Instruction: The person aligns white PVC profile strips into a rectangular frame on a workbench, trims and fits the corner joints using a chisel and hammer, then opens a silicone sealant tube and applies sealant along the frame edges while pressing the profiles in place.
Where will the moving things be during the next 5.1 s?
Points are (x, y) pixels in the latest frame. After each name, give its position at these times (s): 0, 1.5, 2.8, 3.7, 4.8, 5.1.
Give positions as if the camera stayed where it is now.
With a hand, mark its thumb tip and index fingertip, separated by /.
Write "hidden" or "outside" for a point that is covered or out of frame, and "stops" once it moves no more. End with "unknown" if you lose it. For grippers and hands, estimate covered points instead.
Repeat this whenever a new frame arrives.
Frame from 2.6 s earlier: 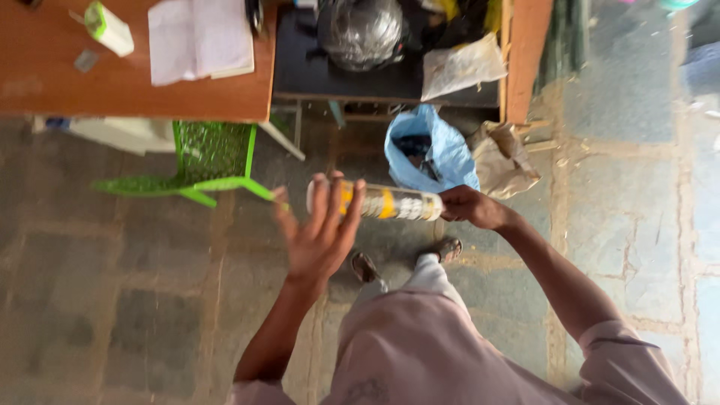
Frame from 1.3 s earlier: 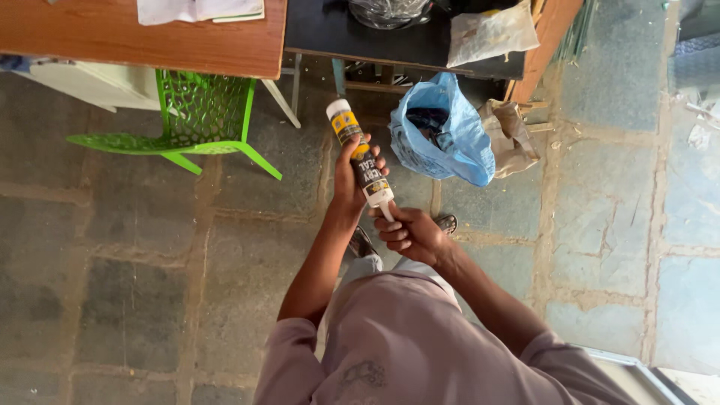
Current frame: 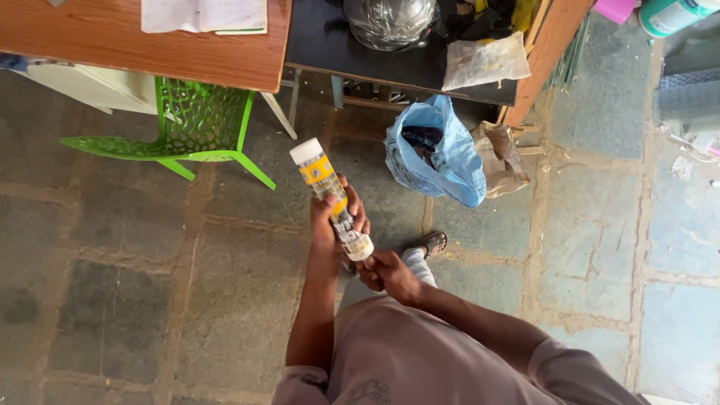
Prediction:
white and yellow sealant tube: (332, 200) (288, 188) (288, 220) (291, 223) (196, 285) (165, 257)
white pointed sealant nozzle: (370, 264) (361, 249) (384, 290) hidden (274, 238) (211, 190)
left hand: (331, 197)/(344, 183) (277, 189)/(292, 170) (330, 227)/(346, 246) (340, 235)/(341, 224) (185, 277)/(182, 267) (160, 255)/(143, 241)
right hand: (366, 263)/(363, 271) (352, 245)/(351, 258) (380, 268)/(375, 298) (363, 271)/(367, 287) (306, 201)/(294, 234) (244, 145)/(214, 182)

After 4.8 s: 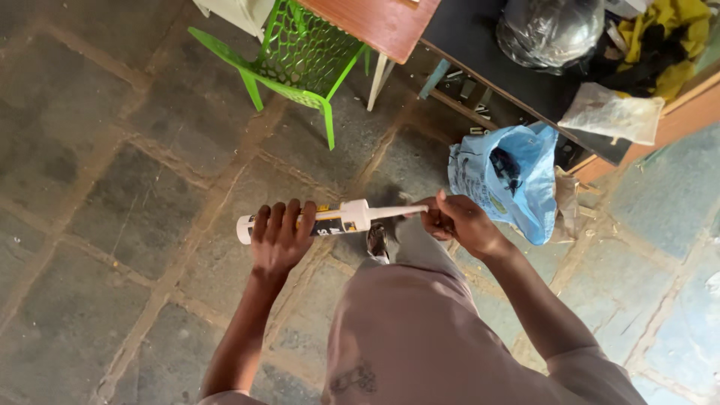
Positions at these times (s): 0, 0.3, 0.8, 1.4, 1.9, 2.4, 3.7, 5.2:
white and yellow sealant tube: (304, 223) (280, 185) (139, 110) outside outside outside outside outside
white pointed sealant nozzle: (397, 210) (349, 141) (113, 56) outside outside outside outside outside
left hand: (300, 212)/(306, 202) (277, 182)/(271, 163) (158, 112)/(144, 116) outside outside outside outside outside
right hand: (445, 189)/(412, 212) (405, 113)/(365, 137) outside outside outside outside outside outside

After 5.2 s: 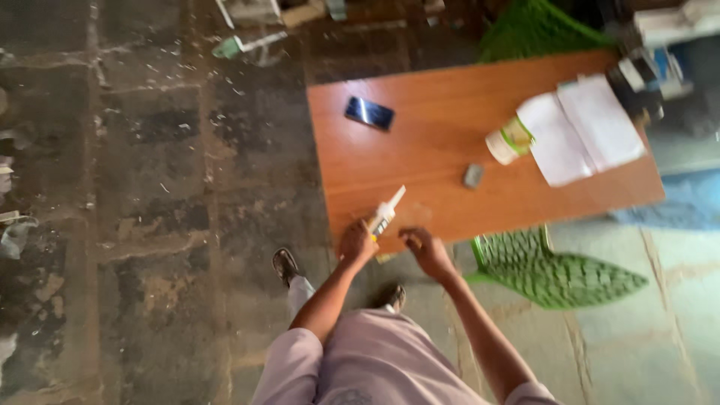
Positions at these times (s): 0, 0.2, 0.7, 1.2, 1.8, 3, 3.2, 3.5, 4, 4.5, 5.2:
white and yellow sealant tube: (375, 226) (340, 224) (136, 288) (217, 155) outside outside outside outside outside outside outside
white pointed sealant nozzle: (397, 197) (375, 199) (141, 249) (230, 120) outside outside outside outside outside outside outside
black smartphone: (369, 113) (369, 113) (365, 111) (428, 142) (434, 127) stops
left hand: (375, 231)/(366, 213) (343, 226)/(338, 207) (152, 286)/(122, 278) (222, 152)/(208, 137) outside outside outside outside outside outside outside
right hand: (405, 237)/(402, 228) (362, 212)/(365, 198) (356, 132)/(369, 102) (398, 124)/(424, 120) outside/(296, 5) outside outside outside outside outside outside

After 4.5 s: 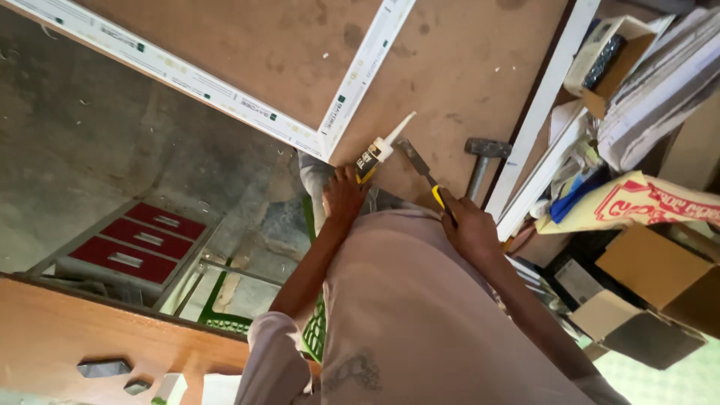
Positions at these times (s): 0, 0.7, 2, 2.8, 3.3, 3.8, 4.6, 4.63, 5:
white and yellow sealant tube: (362, 169) (364, 178) (364, 176) (366, 177) (366, 176) (339, 158) (292, 174) (290, 178) (287, 237)
white pointed sealant nozzle: (401, 126) (408, 132) (409, 133) (410, 132) (416, 139) (423, 159) hidden hidden hidden
chisel with yellow and black handle: (430, 180) (433, 189) (428, 186) (421, 183) (442, 184) (435, 130) (434, 140) stops
left hand: (373, 181)/(350, 163) (396, 166)/(372, 155) (397, 166)/(374, 153) (402, 161)/(375, 156) (398, 170)/(378, 152) (372, 159)/(380, 141) (334, 183)/(346, 169) (332, 183)/(342, 169) (324, 240)/(335, 219)
right hand: (444, 216)/(442, 187) (445, 217)/(445, 196) (440, 218)/(436, 189) (429, 214)/(428, 188) (452, 212)/(450, 191) (436, 173)/(443, 159) (380, 201)/(385, 192) (380, 194)/(387, 190) (375, 195)/(379, 187)

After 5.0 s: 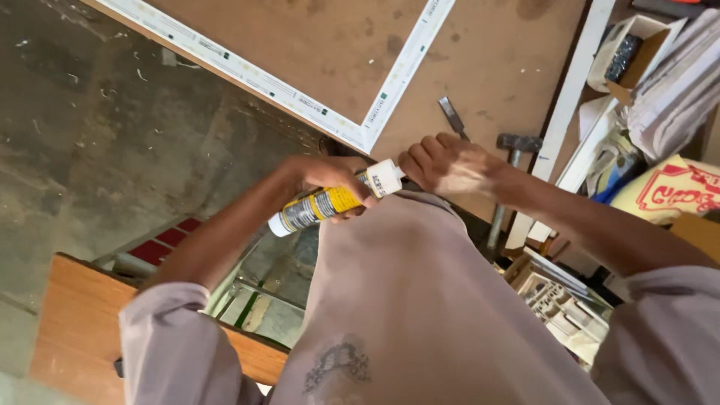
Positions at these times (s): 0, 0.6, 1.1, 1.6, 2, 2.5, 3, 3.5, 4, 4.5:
white and yellow sealant tube: (335, 199) (321, 145) (330, 173) (332, 159) (347, 175) (351, 176) (363, 138) (340, 121) (330, 143) (355, 149)
white pointed sealant nozzle: hidden hidden hidden (369, 79) (362, 98) (373, 108) (383, 59) (428, 128) (410, 120) (460, 126)
long plain white PVC strip: (566, 110) (566, 110) (566, 110) (566, 110) (566, 110) (595, 61) (572, 61) stops
left hand: (368, 200)/(377, 189) (340, 144)/(346, 129) (351, 182)/(355, 170) (349, 168)/(348, 148) (364, 177)/(356, 172) (372, 173)/(359, 165) (383, 143)/(376, 124) (355, 120)/(364, 98) (346, 153)/(344, 119) (362, 167)/(351, 132)
right hand: (415, 162)/(419, 153) (409, 178)/(402, 179) (399, 145)/(389, 102) (554, 114)/(514, 64) (507, 58)/(554, 28) (559, 69)/(583, 51) (533, 86)/(561, 58) (438, 142)/(432, 126) (428, 119)/(414, 107) (450, 131)/(460, 115)

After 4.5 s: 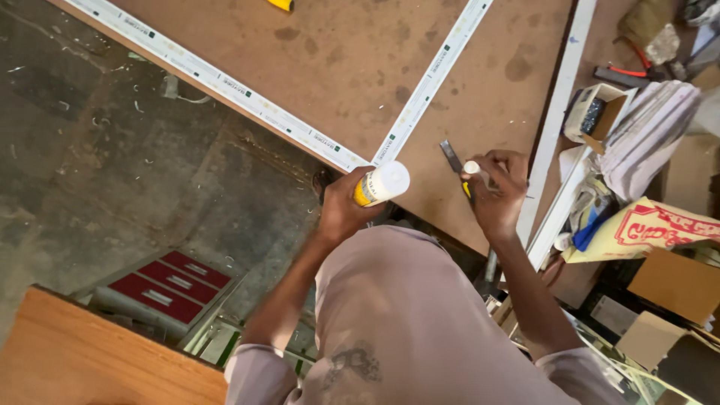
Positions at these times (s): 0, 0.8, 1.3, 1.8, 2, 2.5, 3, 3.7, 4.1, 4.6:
white and yellow sealant tube: (378, 186) (407, 206) (411, 209) (382, 203) (361, 204) (346, 199) (344, 192) stops
white pointed sealant nozzle: (471, 169) (478, 162) (482, 152) (487, 134) (485, 134) (494, 139) stops
chisel with yellow and black handle: (459, 172) (459, 172) (459, 172) (459, 172) (459, 172) (462, 179) (455, 176) (396, 198) (379, 212) (366, 186)
left hand: (384, 202)/(375, 170) (421, 212)/(404, 189) (423, 218)/(411, 197) (395, 218)/(380, 204) (376, 218)/(355, 209) (365, 192)/(339, 181) (349, 180)/(342, 175) (353, 177)/(342, 175) (357, 180)/(343, 178) (361, 178)/(343, 169)
right hand: (465, 173)/(475, 159) (468, 170)/(473, 159) (474, 157)/(477, 150) (473, 135)/(480, 127) (474, 134)/(485, 128) (452, 191)/(468, 177) (453, 175)/(446, 172) (400, 198)/(399, 191) (387, 200)/(394, 198) (381, 191)/(383, 196)

